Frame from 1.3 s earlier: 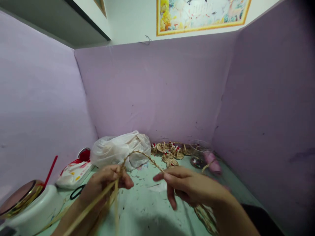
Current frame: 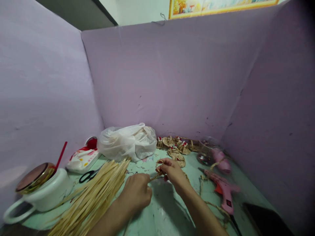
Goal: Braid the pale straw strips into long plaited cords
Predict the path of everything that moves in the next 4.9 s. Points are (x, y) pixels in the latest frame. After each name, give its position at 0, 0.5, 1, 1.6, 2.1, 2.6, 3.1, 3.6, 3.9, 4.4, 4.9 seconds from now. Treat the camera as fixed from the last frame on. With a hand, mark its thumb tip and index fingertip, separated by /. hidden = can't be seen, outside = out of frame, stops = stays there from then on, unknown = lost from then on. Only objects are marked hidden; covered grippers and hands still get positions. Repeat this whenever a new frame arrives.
braided straw cord: (158, 169) (147, 180) (149, 177) (160, 164) (162, 161) (162, 165) (162, 167) (160, 162) stops
left hand: (144, 188)/(146, 188) (139, 172)/(140, 177) (141, 174)/(143, 179) (155, 167)/(157, 169) (157, 165)/(158, 165) (155, 170)/(159, 170) (155, 169)/(157, 171) (158, 168)/(156, 168) (157, 167)/(158, 169) (160, 170)/(160, 170) (159, 168)/(158, 168)
right hand: (160, 168)/(157, 163) (145, 179)/(150, 173) (151, 180)/(152, 181) (163, 162)/(162, 163) (163, 161)/(161, 162) (166, 171)/(164, 175) (170, 183)/(166, 184) (165, 164)/(161, 163) (162, 170)/(160, 168) (162, 169)/(161, 169) (162, 170)/(159, 166)

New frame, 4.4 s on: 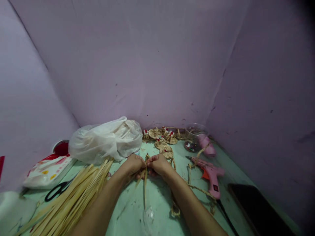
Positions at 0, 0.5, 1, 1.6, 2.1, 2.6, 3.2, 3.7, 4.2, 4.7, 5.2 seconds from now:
left hand: (145, 167)/(146, 168) (144, 166)/(143, 166) (146, 165)/(144, 167) (147, 166)/(145, 167) (147, 166)/(145, 167) (148, 166)/(145, 167) (146, 165)/(141, 165) (145, 166)/(144, 166) (145, 167)/(143, 169) (143, 169)/(141, 173) (104, 166)/(105, 168)
right hand: (148, 166)/(147, 166) (148, 166)/(145, 163) (148, 167)/(145, 166) (146, 167)/(146, 168) (151, 166)/(149, 168) (151, 168)/(152, 169) (152, 163)/(152, 166) (148, 169)/(146, 170) (149, 165)/(148, 167) stops

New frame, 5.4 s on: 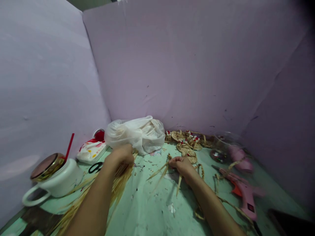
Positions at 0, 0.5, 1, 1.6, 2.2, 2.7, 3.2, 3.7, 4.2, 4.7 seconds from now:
pale straw strip: hidden (123, 174) (150, 176) (153, 176) (152, 177) (152, 177) (154, 178) (153, 186) (166, 201) (173, 200)
left hand: (129, 163)/(128, 161) (127, 162)/(128, 161) (161, 161)/(161, 164) (166, 163)/(166, 166) (162, 165)/(163, 166) (160, 164)/(162, 166) (166, 165)/(165, 168) unknown

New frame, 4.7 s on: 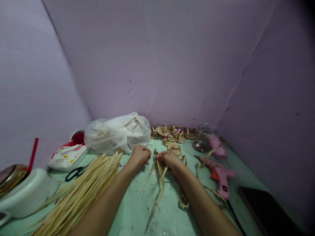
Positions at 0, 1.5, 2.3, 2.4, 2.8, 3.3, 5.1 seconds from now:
pale straw strip: (158, 195) (168, 193) (163, 205) (163, 206) (177, 202) (180, 197) hidden
left hand: (152, 157)/(153, 157) (153, 161)/(152, 165) (154, 162)/(153, 164) (154, 162)/(153, 163) (153, 161)/(151, 162) (153, 161)/(153, 162) (155, 163)/(154, 165)
right hand: (157, 159)/(157, 159) (157, 161)/(158, 161) (160, 163)/(160, 164) (156, 164)/(158, 164) (160, 154)/(162, 159) (155, 164)/(154, 165) (158, 164)/(155, 164)

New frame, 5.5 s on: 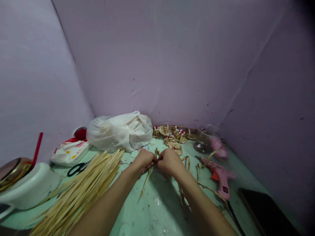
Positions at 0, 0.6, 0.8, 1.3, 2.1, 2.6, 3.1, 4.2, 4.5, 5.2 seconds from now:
pale straw strip: hidden hidden hidden hidden hidden (108, 174) (113, 170) (135, 176) (136, 180) (148, 185)
right hand: (159, 163)/(159, 163) (161, 155)/(161, 158) (156, 160)/(155, 162) stops

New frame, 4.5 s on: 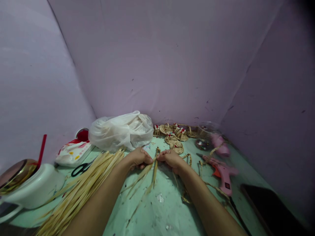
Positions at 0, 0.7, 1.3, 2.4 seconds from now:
pale straw strip: (138, 179) (150, 183) (165, 187) (179, 183)
left hand: (154, 162)/(150, 164) (155, 161)/(153, 164) (156, 160)/(156, 164) (157, 161)/(157, 163)

